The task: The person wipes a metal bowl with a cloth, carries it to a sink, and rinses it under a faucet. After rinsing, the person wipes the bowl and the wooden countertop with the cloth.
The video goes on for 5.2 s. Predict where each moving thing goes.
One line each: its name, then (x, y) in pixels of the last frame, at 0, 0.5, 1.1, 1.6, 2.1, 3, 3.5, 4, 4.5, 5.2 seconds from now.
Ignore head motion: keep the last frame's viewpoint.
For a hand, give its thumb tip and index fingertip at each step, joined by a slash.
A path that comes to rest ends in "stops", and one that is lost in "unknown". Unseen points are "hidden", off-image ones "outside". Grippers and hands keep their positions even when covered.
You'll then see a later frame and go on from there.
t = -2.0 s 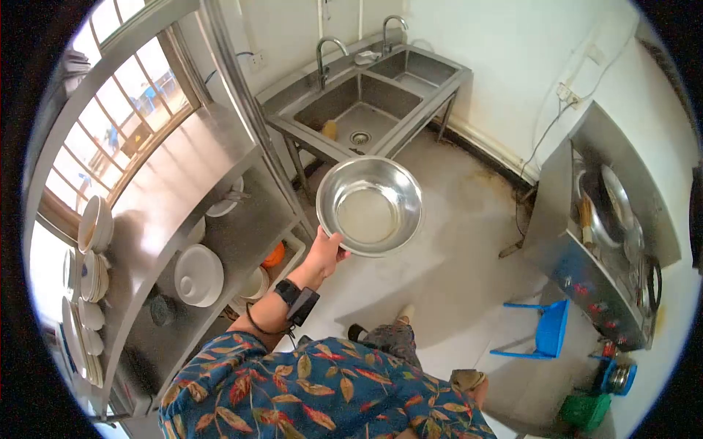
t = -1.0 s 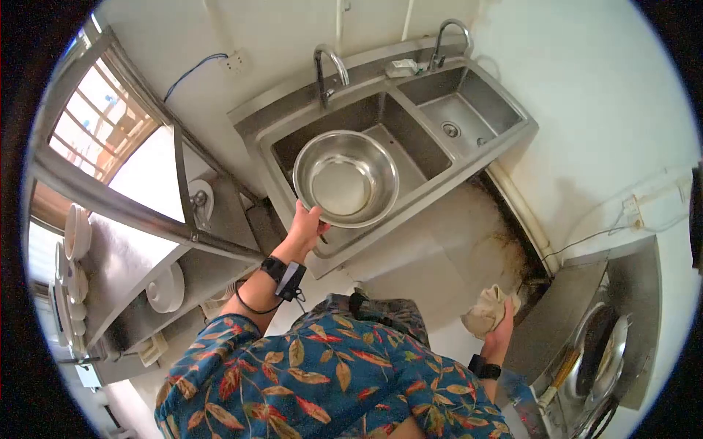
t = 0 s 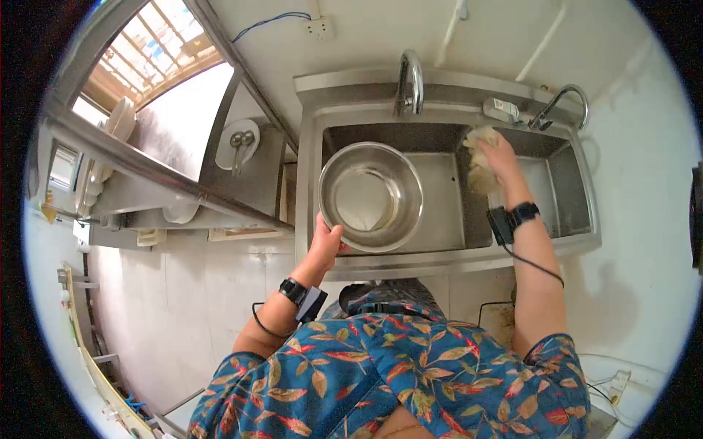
stainless steel bowl: (370, 198) (381, 194) (391, 176) (392, 177) (408, 188) (389, 170) (365, 151) (412, 185) (412, 187) (404, 196)
beige cleaning cloth: (480, 161) (436, 116) (436, 122) (432, 130) (440, 138) (443, 139) (440, 138) (439, 135) (434, 130) (451, 128)
left hand: (340, 227)/(334, 209) (358, 226)/(346, 212) (373, 206)/(361, 196) (374, 206)/(362, 195) (383, 211)/(383, 211) (354, 193)/(346, 170) (340, 183)/(332, 152) (379, 209)/(382, 209) (382, 213)/(384, 213) (380, 227)/(379, 222)
right hand: (476, 140)/(480, 134) (415, 97)/(422, 92) (418, 98)/(416, 96) (425, 112)/(422, 104) (425, 120)/(422, 110) (423, 120)/(423, 112) (423, 120)/(422, 112) (424, 121)/(422, 114) (420, 110)/(422, 111) (446, 103)/(452, 106)

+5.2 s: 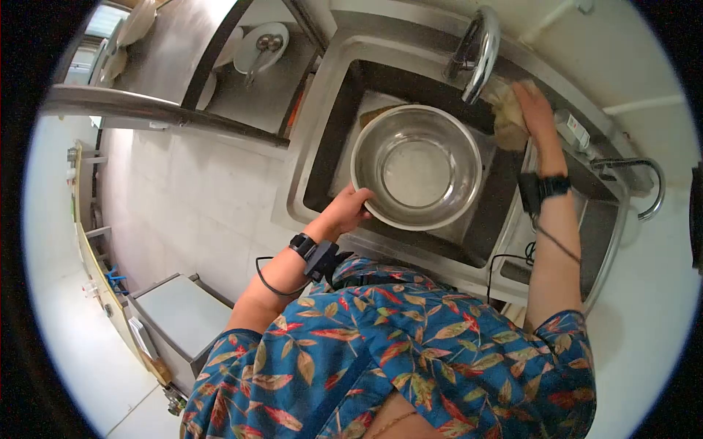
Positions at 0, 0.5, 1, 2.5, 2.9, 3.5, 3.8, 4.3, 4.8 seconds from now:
stainless steel bowl: (416, 168) (454, 199) (422, 201) (228, 242) (166, 252) (139, 233) (139, 219) (115, 226) (105, 221)
beige cleaning cloth: (507, 114) (548, 232) (515, 306) (239, 239) (179, 260) (167, 236) (127, 232) (125, 233) (102, 224)
left hand: (372, 193)/(376, 186) (406, 223)/(397, 228) (371, 228)/(376, 227) (238, 276)/(202, 249) (186, 284)/(166, 271) (156, 264)/(141, 258) (151, 250)/(143, 244) (126, 249)/(119, 246) (113, 238)/(108, 237)
right hand: (514, 84)/(519, 89) (599, 251)/(596, 218) (550, 348)/(569, 304) (216, 221)/(226, 189) (193, 276)/(184, 276) (169, 232)/(163, 227) (121, 220)/(114, 213) (126, 245)/(125, 244) (98, 214)/(94, 214)

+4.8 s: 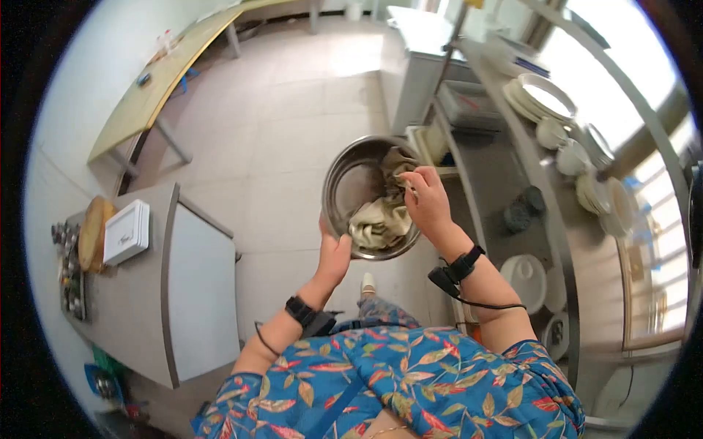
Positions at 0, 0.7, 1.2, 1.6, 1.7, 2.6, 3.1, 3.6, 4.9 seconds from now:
stainless steel bowl: (375, 198) (338, 90) (320, 41) (324, 25) (325, 22) (318, 11) (314, 3) outside outside
beige cleaning cloth: (383, 212) (326, 123) (309, 69) (343, 47) (319, 37) (321, 23) (316, 24) (314, 14) outside
left hand: (345, 237)/(332, 207) (315, 113)/(309, 100) (306, 57)/(305, 53) (311, 37)/(303, 30) (312, 32)/(305, 27) (306, 17)/(303, 16) (306, 7)/(302, 7) outside outside
right hand: (408, 193)/(405, 178) (316, 100)/(310, 94) (302, 45)/(300, 42) (332, 36)/(329, 36) (326, 18)/(321, 15) (321, 5)/(321, 6) (318, 6)/(316, 7) (315, 0)/(315, 0) outside

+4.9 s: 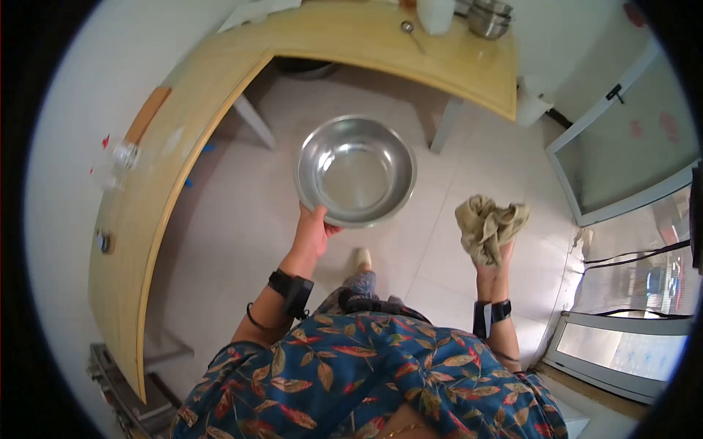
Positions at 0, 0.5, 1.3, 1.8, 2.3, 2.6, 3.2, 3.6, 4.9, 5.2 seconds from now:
stainless steel bowl: (356, 171) (396, 94) (446, 42) (485, 24) outside outside outside outside stops
beige cleaning cloth: (489, 226) (507, 176) (485, 98) (475, 71) (475, 71) (475, 71) (475, 71) hidden (468, 66) (477, 71)
left hand: (325, 206)/(317, 191) (371, 103)/(368, 97) (427, 39)/(426, 41) (468, 19)/(467, 19) outside/(500, 0) outside outside outside/(486, 2) (488, 66)/(477, 58) (488, 64)/(482, 61)
right hand: (507, 214)/(481, 205) (522, 146)/(507, 138) (495, 76)/(488, 74) (518, 85)/(514, 88) (585, 156)/(580, 155) (593, 164)/(587, 165) (594, 170)/(589, 174) (599, 146)/(595, 149) (551, 76)/(549, 81) (545, 72)/(543, 76)

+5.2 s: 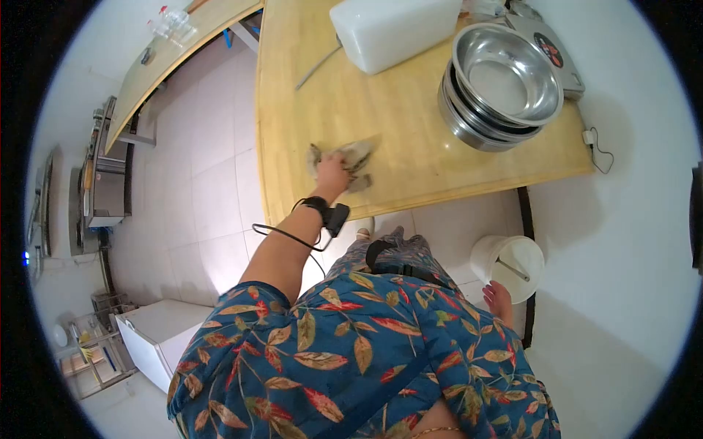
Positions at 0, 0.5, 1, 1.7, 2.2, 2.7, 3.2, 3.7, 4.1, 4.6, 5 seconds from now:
beige cleaning cloth: (344, 165) (399, 170) (401, 178) (549, 138) (558, 115) (479, 175) (315, 196) (285, 200) (281, 172) (276, 162) (274, 107)
left hand: (342, 171)/(344, 160) (376, 199)/(391, 172) (361, 202)/(376, 172) (419, 202)/(423, 170) (412, 213)/(413, 184) (361, 238)/(360, 214) (267, 307)/(256, 291) (243, 283)/(233, 270) (216, 261)/(212, 247) (186, 246)/(182, 233) (179, 198)/(178, 187)
right hand: (495, 283)/(491, 281) (437, 211)/(443, 198) (405, 189)/(404, 178) (561, 147)/(565, 140) (553, 114)/(560, 109) (468, 180)/(472, 165) (308, 217)/(295, 209) (274, 221)/(266, 212) (266, 187)/(261, 177) (263, 174)/(261, 165) (261, 113)/(258, 107)

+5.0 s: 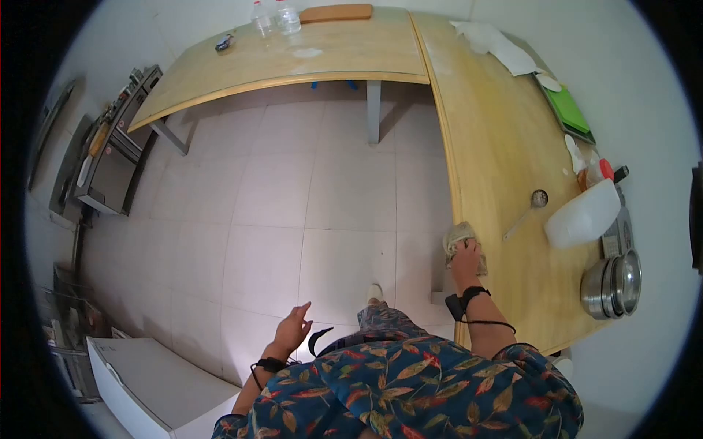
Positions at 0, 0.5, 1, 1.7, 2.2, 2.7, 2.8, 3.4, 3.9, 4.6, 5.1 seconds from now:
beige cleaning cloth: (464, 246) (458, 173) (449, 133) (437, 76) (444, 69) (421, 44) (416, 43) (406, 31) (400, 55) (355, 65) (288, 70)
left hand: (311, 323)/(309, 305) (319, 229)/(319, 212) (315, 130)/(319, 119) (345, 83)/(345, 76) (341, 78)/(340, 65) (347, 76)/(342, 65) (347, 77)/(342, 66) (346, 75)/(342, 64) (347, 74)/(340, 63) (300, 95)/(295, 90) (267, 120)/(261, 119)
right hand: (460, 254)/(458, 244) (458, 177)/(457, 168) (450, 137)/(450, 130) (436, 77)/(437, 71) (442, 67)/(454, 66) (415, 44)/(421, 41) (411, 44)/(414, 40) (401, 31)/(405, 28) (398, 60)/(397, 53) (357, 72)/(349, 67) (289, 75)/(282, 73)

